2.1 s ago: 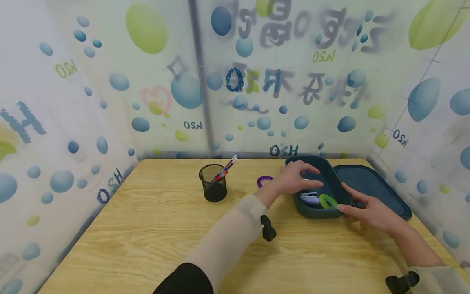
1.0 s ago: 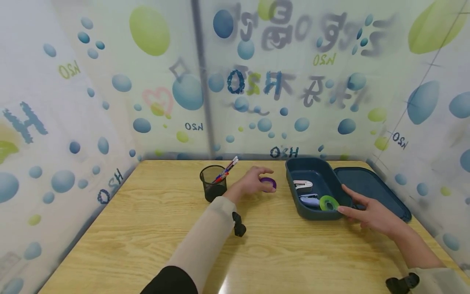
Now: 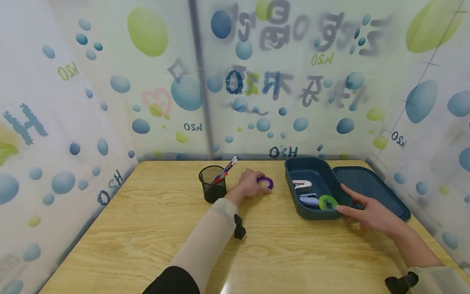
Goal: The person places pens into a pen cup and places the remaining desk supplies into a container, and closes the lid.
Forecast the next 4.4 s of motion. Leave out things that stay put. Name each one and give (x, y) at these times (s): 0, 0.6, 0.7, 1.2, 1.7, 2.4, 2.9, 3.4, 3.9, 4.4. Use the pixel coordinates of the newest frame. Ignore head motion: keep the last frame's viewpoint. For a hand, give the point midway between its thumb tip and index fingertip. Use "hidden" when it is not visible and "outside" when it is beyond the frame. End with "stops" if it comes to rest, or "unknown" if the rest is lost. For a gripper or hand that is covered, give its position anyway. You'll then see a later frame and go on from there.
purple tape roll: (265, 184) (265, 183) (267, 182) (272, 176) (281, 169) (310, 171) (318, 175) (322, 179) (321, 191) (321, 191)
left hand: (264, 183) (265, 183) (266, 182) (273, 176) (282, 169) (311, 172) (319, 176) (323, 180) (323, 176) (308, 175)

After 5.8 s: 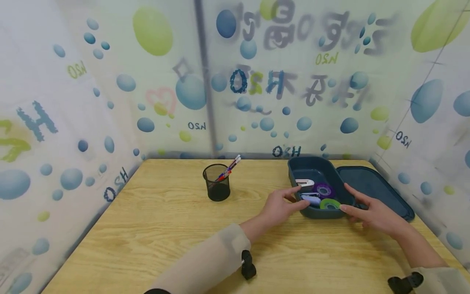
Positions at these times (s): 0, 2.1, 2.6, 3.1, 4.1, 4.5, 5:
dark teal container lid: (375, 191) (373, 192) (375, 189) (377, 184) (378, 181) (372, 170) (364, 165)
right hand: (340, 195) (402, 223) (404, 213) (406, 202) (415, 188) (401, 178) (390, 175)

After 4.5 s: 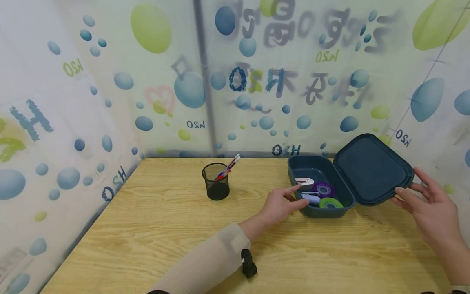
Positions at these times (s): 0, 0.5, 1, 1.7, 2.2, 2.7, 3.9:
dark teal container lid: (372, 169) (365, 164) (351, 163) (326, 165) (321, 173) (320, 176) (320, 181)
left hand: (301, 193) (301, 193) (301, 193) (300, 193) (293, 180) (298, 171) (295, 181)
right hand: (402, 178) (391, 174) (368, 173) (333, 188) (321, 196) (315, 200) (347, 196)

